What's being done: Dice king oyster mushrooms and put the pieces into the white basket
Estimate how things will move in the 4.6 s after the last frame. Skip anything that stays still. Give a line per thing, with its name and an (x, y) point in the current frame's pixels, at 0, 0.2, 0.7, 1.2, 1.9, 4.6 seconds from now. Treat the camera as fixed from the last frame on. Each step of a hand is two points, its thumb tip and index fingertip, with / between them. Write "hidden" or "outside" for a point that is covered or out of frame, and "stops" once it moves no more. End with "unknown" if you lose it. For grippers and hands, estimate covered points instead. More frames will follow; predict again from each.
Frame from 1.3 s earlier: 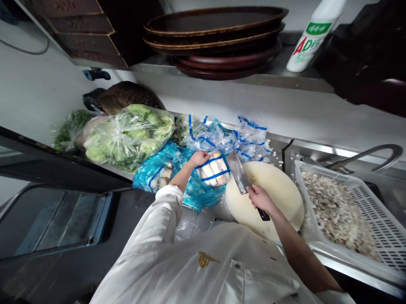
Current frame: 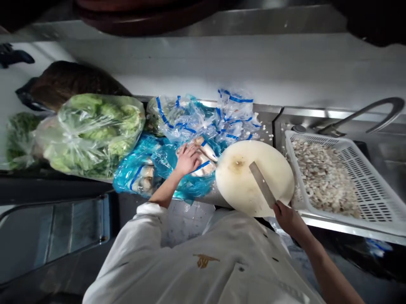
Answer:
steel cleaver: (264, 187) (263, 190) (263, 184) (262, 181) (268, 180) (261, 184)
king oyster mushroom: hidden hidden (207, 162) (212, 161) (260, 184) (256, 183)
left hand: (197, 161)/(200, 155) (194, 171)/(195, 167) (207, 168)/(210, 160) (217, 164)/(213, 161) (253, 189)/(259, 182) (254, 192)/(255, 183)
right hand: (274, 207)/(273, 210) (272, 209)/(270, 212) (272, 200)/(269, 205) (271, 192)/(268, 198) (278, 198)/(277, 202) (271, 200)/(274, 203)

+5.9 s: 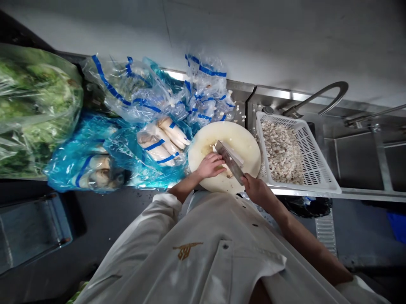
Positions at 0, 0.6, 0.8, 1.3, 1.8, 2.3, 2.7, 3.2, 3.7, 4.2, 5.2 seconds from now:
steel cleaver: (231, 163) (224, 157) (227, 158) (259, 156) (254, 158) (250, 161) (240, 153) (234, 150) (235, 153) (231, 159) (223, 158)
king oyster mushroom: (228, 160) (229, 158) (232, 158) (237, 164) (233, 163) (238, 163) (234, 163) (231, 162) (232, 160) (226, 162) (227, 158)
left hand: (226, 171)/(226, 164) (225, 169)/(223, 162) (222, 168)/(223, 163) (220, 167)/(230, 156) (209, 169)/(217, 165) (233, 163)/(234, 156) (233, 163)/(234, 157) (232, 164)/(234, 160) (232, 163)/(232, 160) (207, 163)/(205, 156) (218, 169)/(219, 162)
right hand: (242, 179)/(242, 180) (232, 173)/(235, 174) (232, 174)/(233, 174) (260, 174)/(256, 172) (257, 178)/(253, 174) (260, 180)/(255, 180) (251, 168)/(248, 169) (246, 165)/(245, 167) (244, 167)/(243, 169) (243, 173)/(242, 175) (232, 172)/(233, 174)

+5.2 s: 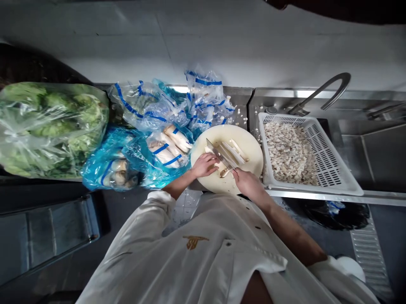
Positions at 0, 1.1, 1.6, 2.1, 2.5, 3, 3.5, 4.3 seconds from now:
steel cleaver: (222, 158) (217, 156) (230, 156) (238, 161) (259, 155) (248, 145) (240, 146) (236, 146)
king oyster mushroom: (225, 158) (225, 154) (243, 154) (230, 158) (234, 152) (233, 154) (231, 155) (227, 155)
left hand: (218, 168)/(220, 163) (216, 166)/(217, 164) (214, 151)/(220, 149) (221, 152)/(214, 149) (230, 160)/(227, 143) (230, 163)/(227, 145) (229, 163)/(225, 146) (225, 167)/(224, 147)
right hand: (230, 170)/(233, 174) (226, 171)/(228, 175) (240, 166)/(238, 177) (247, 177)/(245, 176) (262, 171)/(259, 173) (255, 160)/(253, 164) (249, 162)/(248, 165) (242, 162)/(242, 166)

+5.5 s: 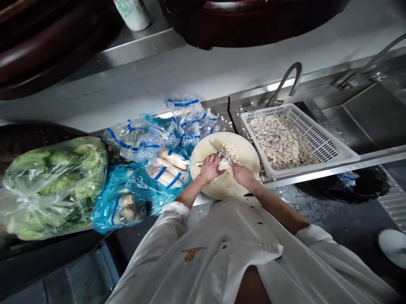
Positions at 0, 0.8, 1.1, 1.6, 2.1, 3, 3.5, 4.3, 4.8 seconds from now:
steel cleaver: (222, 155) (217, 156) (216, 158) (214, 160) (213, 163) (211, 167) (209, 172) (208, 175) (234, 159)
left hand: (225, 171)/(222, 160) (217, 172)/(216, 164) (215, 173)/(215, 165) (214, 174)/(213, 166) (212, 174)/(211, 168) (208, 177)/(208, 173) (207, 180)/(207, 177) (202, 181)/(202, 179) (214, 194)/(209, 175)
right hand: (233, 167)/(235, 169) (228, 168)/(230, 170) (226, 170)/(229, 171) (223, 172)/(227, 174) (221, 175)/(225, 178) (220, 180)/(223, 183) (220, 185)/(223, 187) (220, 189)/(223, 191) (244, 176)/(245, 180)

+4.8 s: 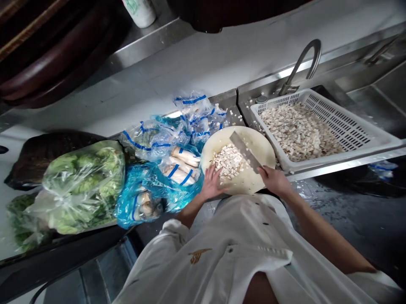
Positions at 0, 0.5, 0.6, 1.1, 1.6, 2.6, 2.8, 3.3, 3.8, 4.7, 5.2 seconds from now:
steel cleaver: (247, 153) (255, 164) (259, 164) (267, 179) (359, 156) (333, 136) (292, 140) (249, 139) (248, 150) (265, 174) (341, 140)
king oyster mushroom: (228, 161) (233, 156) (231, 155) (232, 155) (231, 154) (231, 154) (231, 154) (232, 152) (239, 150) (251, 153) (259, 151)
left hand: (227, 189)/(221, 171) (250, 171)/(245, 156) (252, 168)/(248, 155) (251, 161)/(248, 156) (301, 131)/(298, 126) (284, 146)/(281, 142) (269, 183)/(261, 168) (233, 160)/(216, 149) unknown
right hand: (258, 170)/(260, 175) (268, 179)/(271, 183) (272, 178)/(275, 184) (273, 187)/(278, 189) (380, 180)/(376, 186) (349, 160)/(354, 167) (302, 162)/(308, 165) (261, 153)/(260, 151) (259, 159)/(256, 157) (271, 181)/(272, 182) (344, 161)/(348, 162)

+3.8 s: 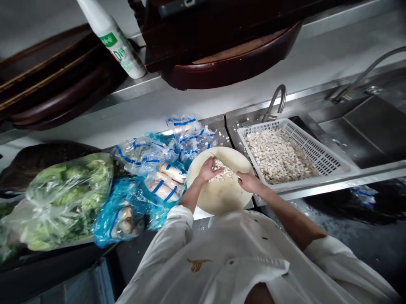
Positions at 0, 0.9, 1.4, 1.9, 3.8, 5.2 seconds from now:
steel cleaver: (230, 170) (243, 194) (303, 167) (261, 172) (254, 157) (234, 172)
king oyster mushroom: (220, 170) (228, 173) (232, 173) (223, 172) hidden hidden
right hand: (239, 179)/(237, 177) (247, 202)/(249, 202) (305, 187)/(309, 187) (264, 192)/(265, 194) (259, 179)/(261, 183) (245, 188)/(245, 190)

